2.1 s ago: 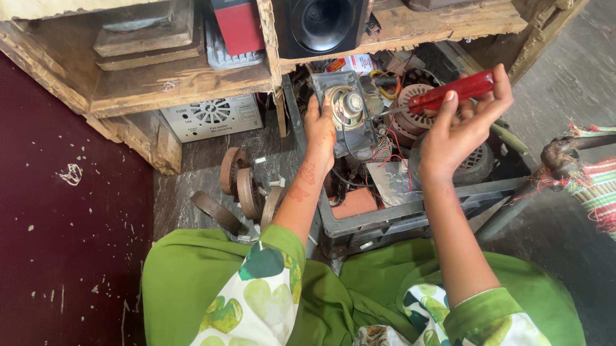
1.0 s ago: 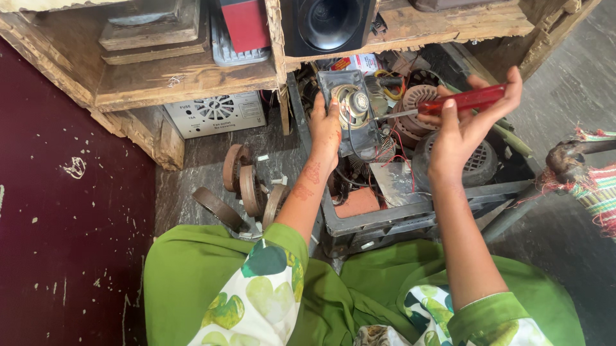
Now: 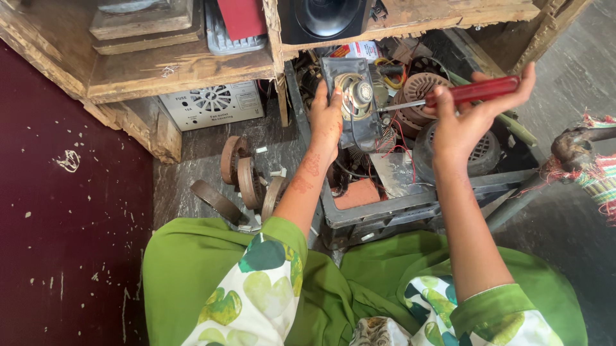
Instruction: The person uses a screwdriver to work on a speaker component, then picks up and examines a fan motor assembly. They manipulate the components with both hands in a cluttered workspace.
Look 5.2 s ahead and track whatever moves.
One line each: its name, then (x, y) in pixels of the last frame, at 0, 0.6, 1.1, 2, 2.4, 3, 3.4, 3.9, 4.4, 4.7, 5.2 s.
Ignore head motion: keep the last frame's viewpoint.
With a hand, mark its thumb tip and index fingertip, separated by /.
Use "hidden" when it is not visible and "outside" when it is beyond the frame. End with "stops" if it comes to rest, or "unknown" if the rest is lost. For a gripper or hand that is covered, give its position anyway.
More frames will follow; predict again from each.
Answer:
left hand: (338, 91)/(333, 76) (340, 91)/(335, 76) (342, 92)/(338, 77) (348, 91)/(341, 74) (348, 92)/(337, 75) (350, 94)/(343, 75) (349, 94)/(340, 76) (352, 96)/(346, 77) (351, 95)/(343, 78) (345, 95)/(342, 80) (343, 95)/(342, 81)
right hand: (443, 94)/(529, 72) (445, 100)/(521, 74) (448, 91)/(516, 76) (455, 87)/(519, 64) (445, 82)/(511, 70) (458, 89)/(507, 76) (450, 91)/(513, 63) (443, 102)/(517, 64) (447, 106)/(516, 64) (444, 103)/(511, 65) (443, 103)/(506, 76)

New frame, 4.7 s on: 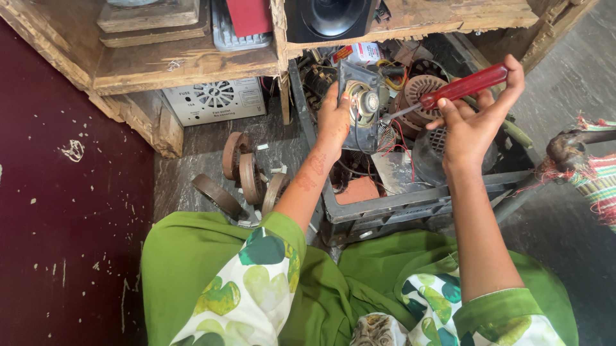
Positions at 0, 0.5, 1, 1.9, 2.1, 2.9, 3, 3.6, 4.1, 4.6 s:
right hand: (443, 105)/(509, 69) (443, 105)/(504, 80) (445, 113)/(507, 76) (440, 107)/(502, 76) (441, 111)/(501, 72) (444, 111)/(512, 66) (450, 108)/(511, 68) (451, 106)/(506, 82) (435, 117)/(495, 77) (440, 113)/(497, 87)

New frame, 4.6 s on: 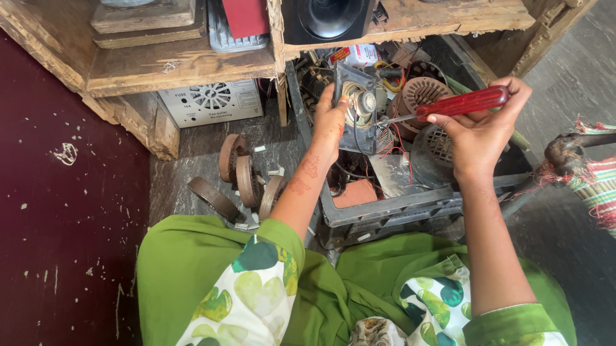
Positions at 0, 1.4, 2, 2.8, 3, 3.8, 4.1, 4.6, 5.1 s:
right hand: (438, 115)/(495, 89) (437, 114)/(517, 72) (437, 111)/(497, 88) (445, 111)/(489, 93) (450, 110)/(489, 101) (447, 104)/(495, 96) (445, 100)/(478, 88) (432, 107)/(452, 89) (433, 107)/(472, 79)

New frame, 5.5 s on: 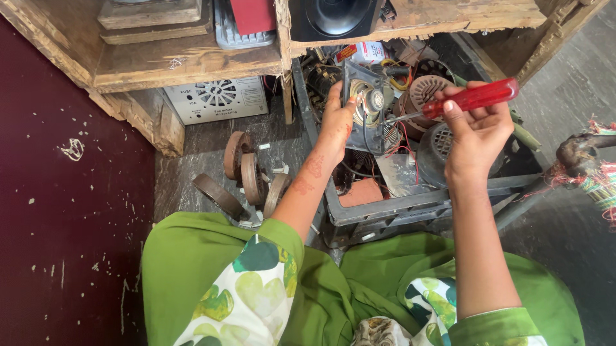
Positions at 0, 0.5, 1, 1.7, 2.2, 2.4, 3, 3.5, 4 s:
small speaker in dark rectangular frame: (366, 105) (369, 109) (366, 108) (364, 108) (368, 102) (384, 91) (370, 105) (373, 115) (374, 114)
red-handled screwdriver: (451, 104) (458, 118) (454, 106) (452, 109) (459, 103) (469, 109) (486, 120) (474, 106) (474, 109)
left hand: (355, 96)/(351, 79) (358, 98)/(352, 81) (353, 99)/(345, 84) (351, 99)/(345, 81) (356, 95)/(351, 69) (378, 97)/(375, 58) (356, 99)/(351, 69) (355, 112)/(351, 84) (356, 111)/(353, 82)
right hand: (446, 101)/(472, 84) (459, 98)/(487, 100) (444, 105)/(471, 88) (445, 103)/(467, 88) (450, 101)/(470, 88) (468, 103)/(488, 99) (509, 104)/(511, 113) (474, 102)/(500, 97) (476, 105)/(500, 100)

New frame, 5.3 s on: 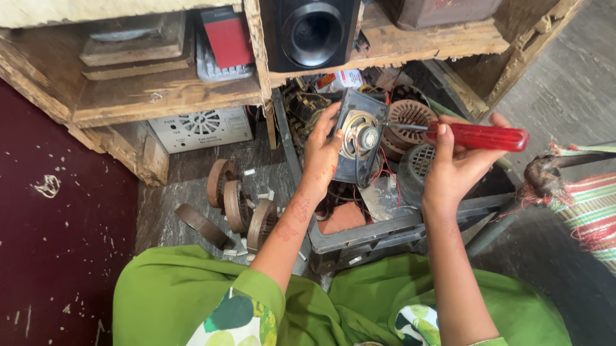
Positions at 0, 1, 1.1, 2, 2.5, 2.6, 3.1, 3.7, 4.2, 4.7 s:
small speaker in dark rectangular frame: (360, 136) (360, 135) (359, 134) (358, 135) (359, 135) (357, 136) (343, 116) (345, 127) (341, 126) (338, 126)
red-handled screwdriver: (454, 133) (455, 133) (455, 131) (451, 130) (451, 135) (450, 134) (422, 128) (427, 137) (419, 138) (416, 132)
left hand: (343, 133)/(341, 105) (346, 131)/(338, 101) (344, 134)/(336, 106) (344, 135)/(335, 105) (342, 136)/(334, 105) (342, 136)/(334, 106) (333, 128)/(330, 97) (333, 135)/(332, 106) (331, 128)/(327, 105) (333, 125)/(325, 110)
right hand: (445, 129)/(496, 121) (447, 132)/(484, 121) (463, 129)/(483, 122) (476, 139)/(528, 126) (478, 139)/(523, 125) (482, 135)/(520, 127) (442, 132)/(475, 115) (441, 136)/(474, 128) (447, 131)/(465, 134) (448, 130)/(446, 139)

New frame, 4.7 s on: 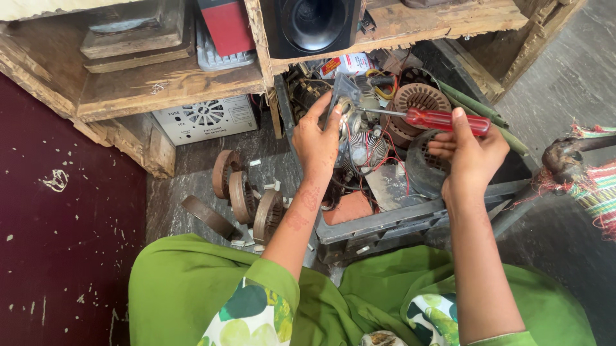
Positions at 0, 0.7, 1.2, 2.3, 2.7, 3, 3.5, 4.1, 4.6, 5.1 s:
small speaker in dark rectangular frame: (345, 113) (352, 122) (350, 123) (352, 125) (350, 123) (352, 122) (354, 122) (356, 123) stops
red-handled screwdriver: (425, 118) (435, 125) (439, 123) (438, 124) (436, 127) (435, 128) (439, 123) (443, 124) (441, 126) (452, 123)
right hand: (460, 115)/(457, 125) (465, 119)/(479, 121) (467, 119)/(485, 122) (472, 120)/(496, 111) (463, 121)/(493, 111) (468, 116)/(483, 120) (472, 116)/(493, 109) (473, 125)/(503, 108) (465, 119)/(492, 114) (479, 123)/(512, 110)

